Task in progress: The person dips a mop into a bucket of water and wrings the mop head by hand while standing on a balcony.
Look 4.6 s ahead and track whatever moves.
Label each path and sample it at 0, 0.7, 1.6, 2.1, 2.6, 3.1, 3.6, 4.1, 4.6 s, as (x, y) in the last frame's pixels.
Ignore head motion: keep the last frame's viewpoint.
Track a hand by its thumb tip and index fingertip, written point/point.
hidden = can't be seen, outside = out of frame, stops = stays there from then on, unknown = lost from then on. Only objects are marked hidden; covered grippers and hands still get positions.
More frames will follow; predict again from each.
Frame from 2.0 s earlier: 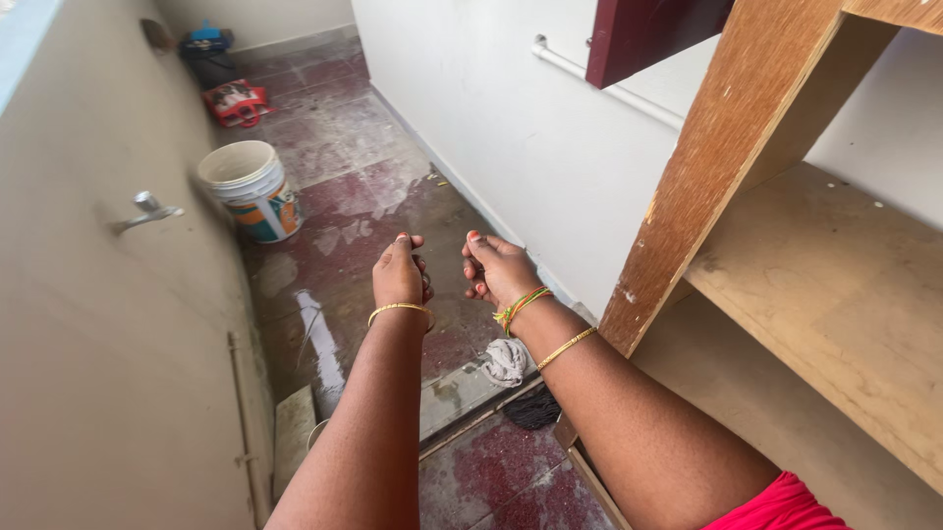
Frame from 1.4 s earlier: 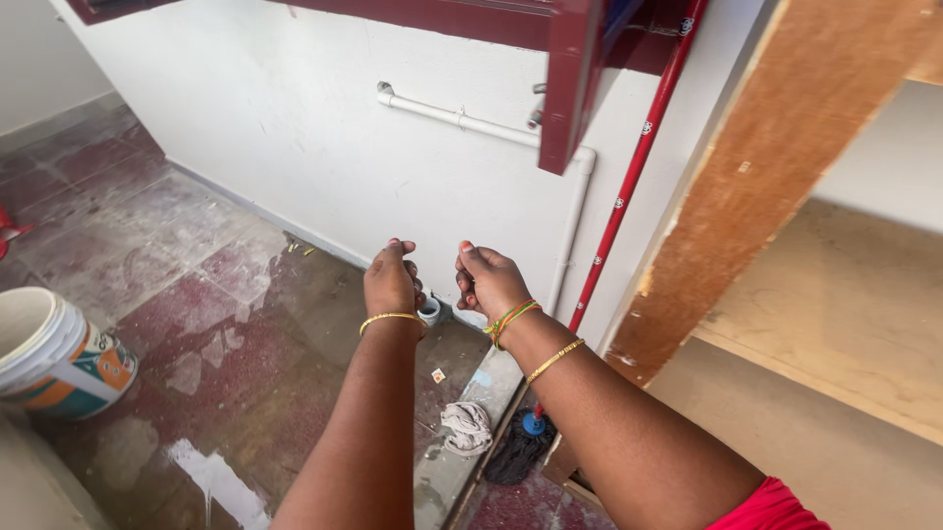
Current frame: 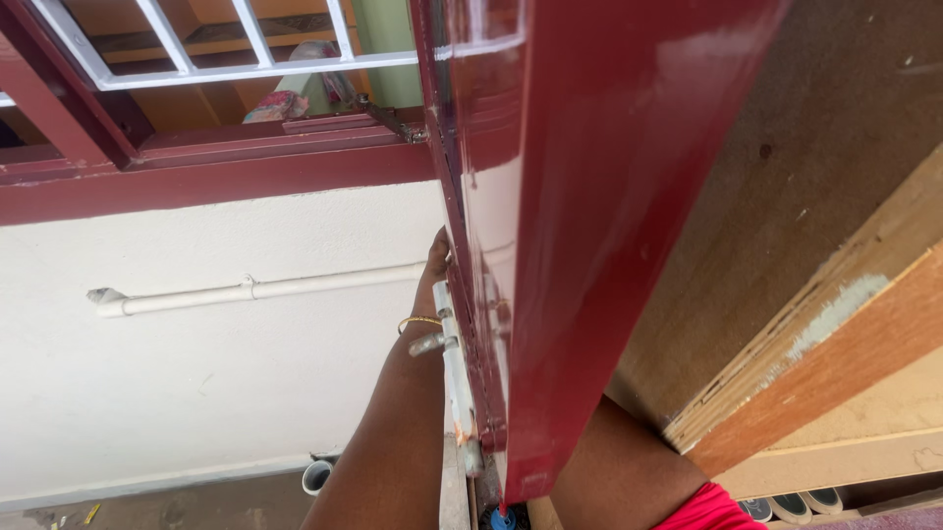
red-handled string mop: (502, 511) (505, 492) (550, 487) outside outside outside outside outside outside
left hand: (441, 237)/(460, 223) (450, 268)/(465, 271) (502, 315)/(497, 318) (493, 343)/(481, 329) (411, 366)/(406, 366) (367, 428)/(361, 432) (294, 501)/(310, 496) outside outside
right hand: (471, 265)/(469, 264) (477, 268)/(473, 269) (478, 329)/(476, 319) (465, 355)/(460, 340) (423, 438)/(403, 389) (402, 485)/(372, 446) outside outside outside

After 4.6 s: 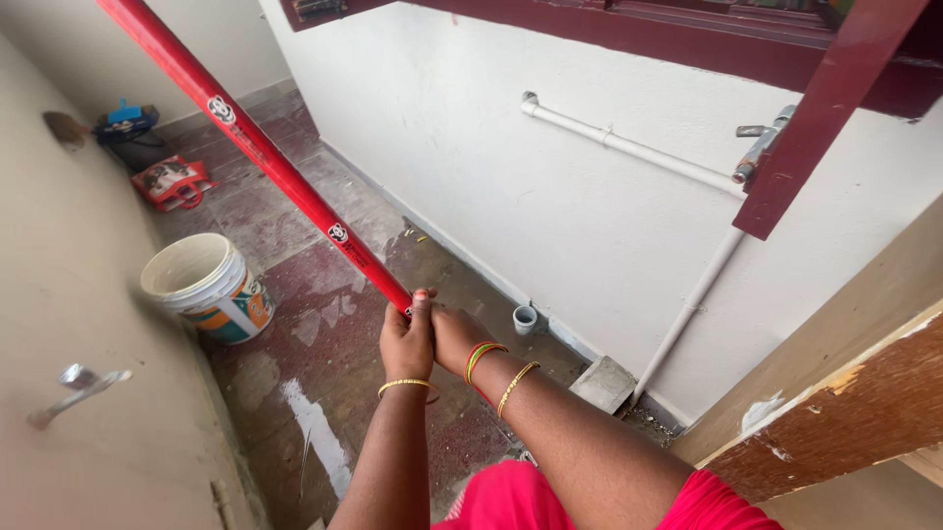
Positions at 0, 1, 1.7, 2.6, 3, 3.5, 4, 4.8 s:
red-handled string mop: (401, 302) (290, 513) outside hidden hidden hidden hidden hidden
left hand: (422, 294)/(426, 293) (214, 484)/(221, 477) outside unknown
right hand: (420, 316)/(423, 323) outside/(332, 503) outside unknown

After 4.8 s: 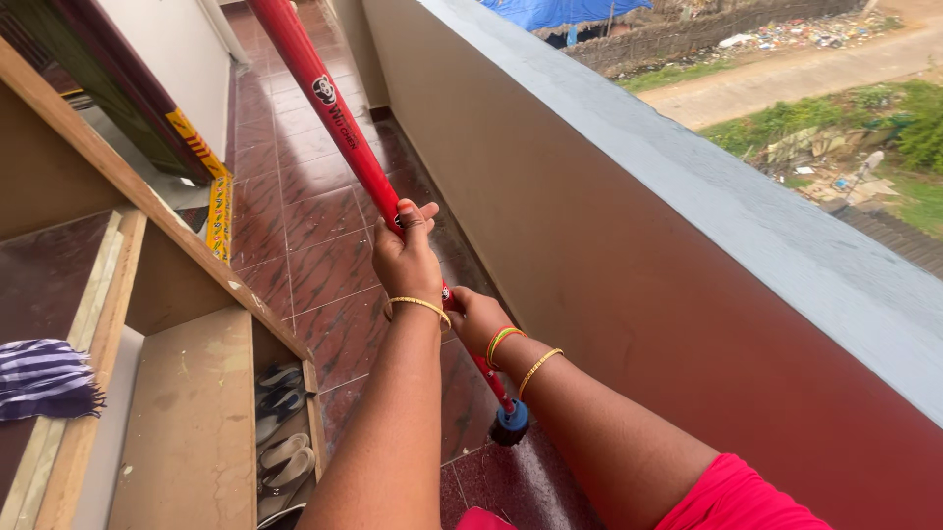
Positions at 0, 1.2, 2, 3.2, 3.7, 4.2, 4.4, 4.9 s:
red-handled string mop: (420, 253) (312, 182) (301, 108) (317, 34) (313, 18) (307, 3) outside outside
left hand: (406, 199)/(414, 208) (317, 166)/(323, 175) (300, 93)/(306, 105) (308, 13)/(316, 22) (310, 0)/(314, 6) outside outside outside
right hand: (444, 314)/(445, 296) (317, 194)/(318, 197) (305, 115)/(307, 117) (341, 59)/(336, 57) (320, 32)/(321, 27) (316, 14)/(313, 12) (314, 10)/(311, 11) (295, 2)/(292, 0)

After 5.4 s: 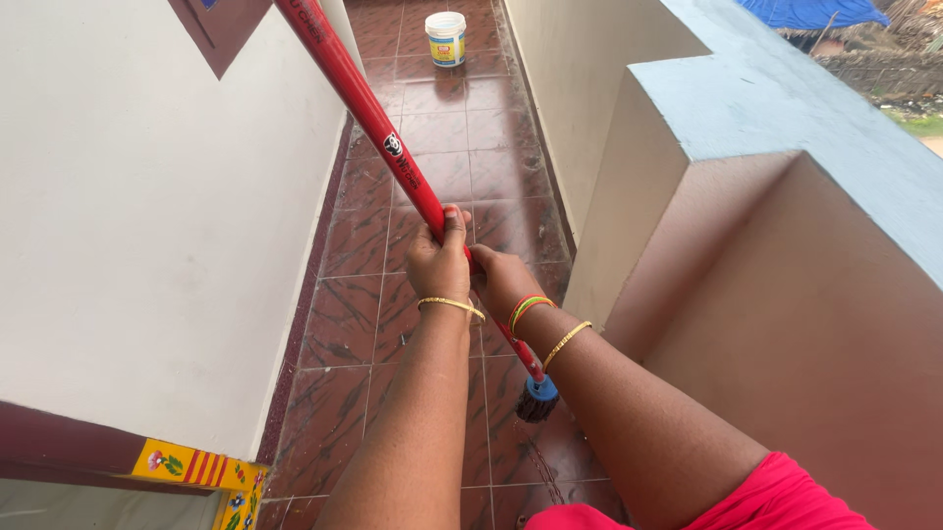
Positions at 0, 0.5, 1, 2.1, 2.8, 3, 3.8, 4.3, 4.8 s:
red-handled string mop: (448, 236) (435, 157) (414, 91) (444, 11) outside outside outside outside outside
left hand: (450, 204)/(457, 207) (433, 128)/(440, 136) (413, 62)/(419, 71) outside outside outside outside outside outside
right hand: (473, 279)/(466, 263) (453, 192)/(444, 175) (428, 120)/(425, 112) (455, 34)/(450, 26) outside outside outside outside outside

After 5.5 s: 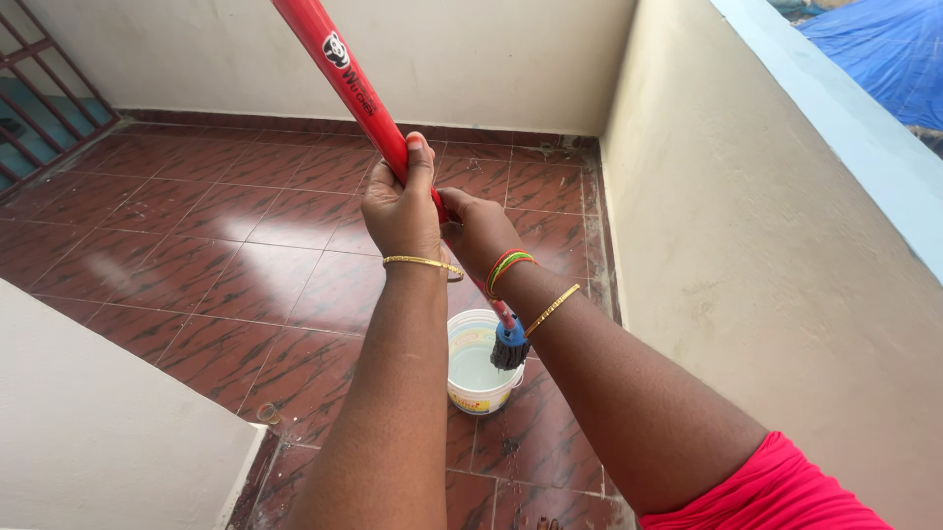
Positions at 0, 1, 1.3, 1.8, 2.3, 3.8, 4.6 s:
red-handled string mop: (426, 191) (442, 201) (437, 233) (441, 216) (450, 216) (448, 233) (462, 161)
left hand: (413, 138)/(421, 146) (456, 182)/(453, 187) (454, 229)/(450, 229) (449, 200)/(442, 200) (466, 205)/(452, 202) (463, 217)/(456, 220) (460, 139)/(440, 138)
right hand: (440, 226)/(427, 199) (451, 234)/(451, 226) (450, 243)/(451, 239) (445, 230)/(440, 220) (455, 231)/(452, 228) (457, 249)/(451, 244) (457, 145)/(448, 135)

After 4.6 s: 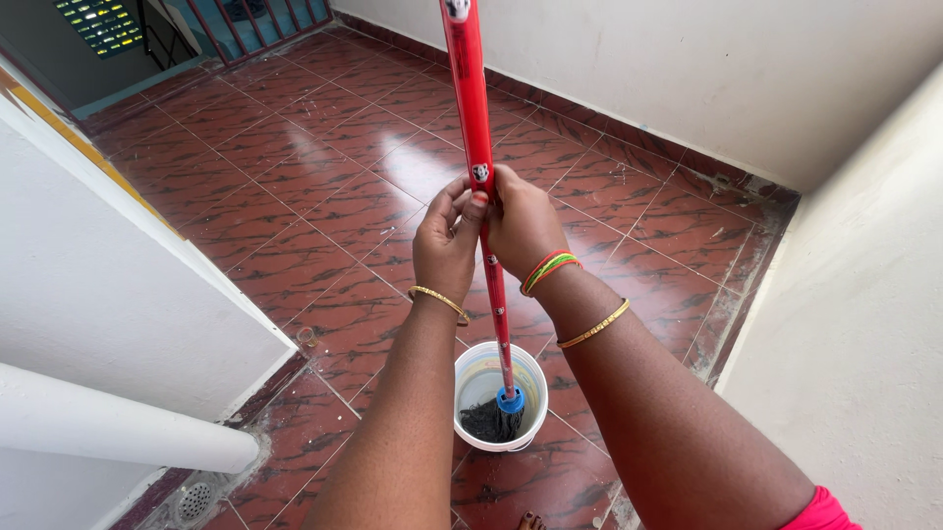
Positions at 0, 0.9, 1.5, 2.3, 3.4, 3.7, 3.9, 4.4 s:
red-handled string mop: (486, 221) (478, 294) (454, 293) (413, 310) (428, 304) (447, 298) (457, 286) (454, 262)
left hand: (486, 195)/(479, 179) (485, 303)/(481, 276) (469, 289)/(463, 278) (429, 311)/(418, 314) (440, 300)/(431, 293) (464, 297)/(455, 284) (473, 281)/(467, 277) (470, 251)/(461, 260)
right hand: (485, 198)/(481, 181) (481, 308)/(475, 295) (461, 304)/(461, 301) (426, 330)/(428, 320) (438, 318)/(442, 308) (450, 310)/(450, 309) (466, 311)/(462, 297) (470, 308)/(472, 289)

